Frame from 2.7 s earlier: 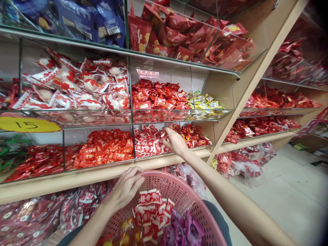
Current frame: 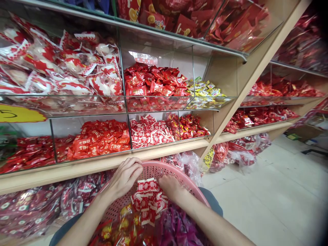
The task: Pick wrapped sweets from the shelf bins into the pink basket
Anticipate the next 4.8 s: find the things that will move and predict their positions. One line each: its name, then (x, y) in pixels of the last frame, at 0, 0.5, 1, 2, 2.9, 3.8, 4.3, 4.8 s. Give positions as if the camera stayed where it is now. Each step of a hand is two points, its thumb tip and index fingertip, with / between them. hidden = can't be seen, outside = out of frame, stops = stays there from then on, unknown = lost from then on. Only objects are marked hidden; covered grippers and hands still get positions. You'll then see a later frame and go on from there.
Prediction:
red and white wrapped sweet: hidden hidden hidden hidden (147, 166) (147, 169) (147, 174) (163, 182)
right hand: (164, 183)/(161, 186) (168, 182)/(163, 185) (167, 132)/(165, 133) unknown

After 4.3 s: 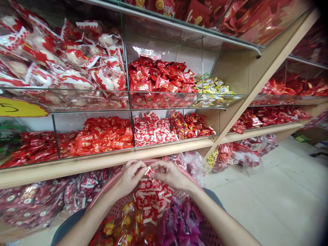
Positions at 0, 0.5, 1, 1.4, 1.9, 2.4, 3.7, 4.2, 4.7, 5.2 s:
pink perforated plastic basket: (153, 208) (153, 209) (153, 209) (156, 207) (157, 202) (157, 200) (158, 202) (157, 210) stops
red and white wrapped sweet: (150, 173) (165, 181) hidden hidden hidden hidden hidden hidden hidden hidden
red and white wrapped sweet: hidden hidden hidden hidden hidden hidden (165, 120) (170, 163) (159, 179) (158, 178)
left hand: (147, 167)/(145, 174) (147, 168)/(149, 166) (147, 169)/(149, 168) (147, 169)/(149, 168) (146, 170)/(149, 169) (147, 169)/(149, 170) (147, 168)/(150, 169) (147, 168)/(149, 170) stops
right hand: (151, 176)/(149, 171) (169, 185)/(166, 178) (169, 183)/(161, 176) (167, 157)/(166, 161) (153, 119)/(154, 116) unknown

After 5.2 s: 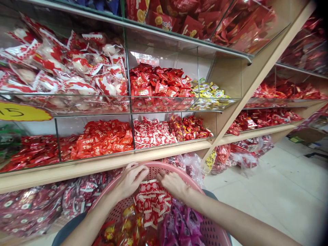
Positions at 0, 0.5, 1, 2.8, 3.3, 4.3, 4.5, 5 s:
red and white wrapped sweet: hidden hidden (156, 123) (160, 178) hidden hidden hidden hidden
red and white wrapped sweet: hidden hidden hidden hidden hidden (162, 126) (163, 125) (154, 153)
right hand: (165, 179)/(159, 178) (158, 183)/(161, 181) (158, 126)/(154, 121) (164, 175)/(161, 180) (162, 185)/(163, 182) (164, 128)/(161, 128) (164, 124)/(163, 127) (157, 147)/(159, 149)

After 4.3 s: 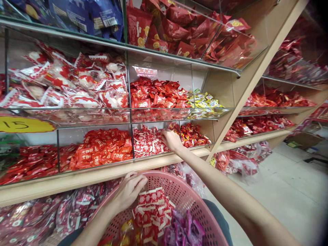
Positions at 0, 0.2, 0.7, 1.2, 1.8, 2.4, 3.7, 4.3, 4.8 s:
pink perforated plastic basket: (158, 219) (158, 219) (158, 221) (158, 222) (158, 223) (158, 227) stops
red and white wrapped sweet: (161, 135) (162, 134) (154, 162) (143, 173) (147, 174) (143, 192) hidden hidden hidden
left hand: (146, 180)/(146, 189) (147, 180)/(146, 189) (146, 179)/(147, 187) (143, 177)/(144, 176) (144, 179)/(146, 170) (138, 174)/(141, 165) (139, 174)/(142, 166) stops
right hand: (163, 136)/(161, 137) (163, 133)/(162, 135) (156, 156)/(158, 158) (147, 167)/(149, 171) (149, 174)/(153, 174) (146, 188)/(144, 193) (127, 235)/(127, 223) unknown

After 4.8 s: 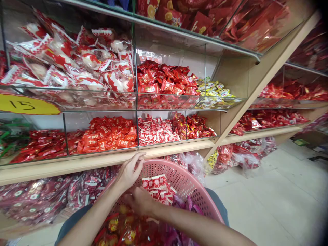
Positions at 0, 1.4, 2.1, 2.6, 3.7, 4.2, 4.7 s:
red and white wrapped sweet: hidden hidden hidden (153, 124) (147, 178) (143, 181) hidden
right hand: (127, 195)/(124, 197) (152, 180)/(146, 179) (149, 166)/(147, 166) (153, 125)/(152, 123) (151, 175)/(150, 179) (146, 179)/(143, 179) (150, 170)/(152, 176)

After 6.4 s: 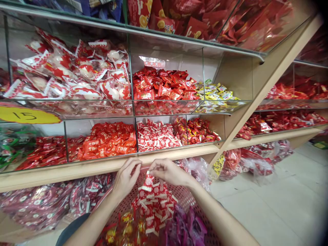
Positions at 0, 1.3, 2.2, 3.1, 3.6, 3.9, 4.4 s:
red and white wrapped sweet: hidden hidden (148, 133) (153, 186) hidden hidden hidden
left hand: (139, 166)/(143, 164) (143, 172)/(146, 169) stops
right hand: (149, 173)/(149, 174) (150, 151)/(151, 157) (149, 135)/(149, 125) (155, 184)/(154, 179) (153, 124)/(152, 121) unknown

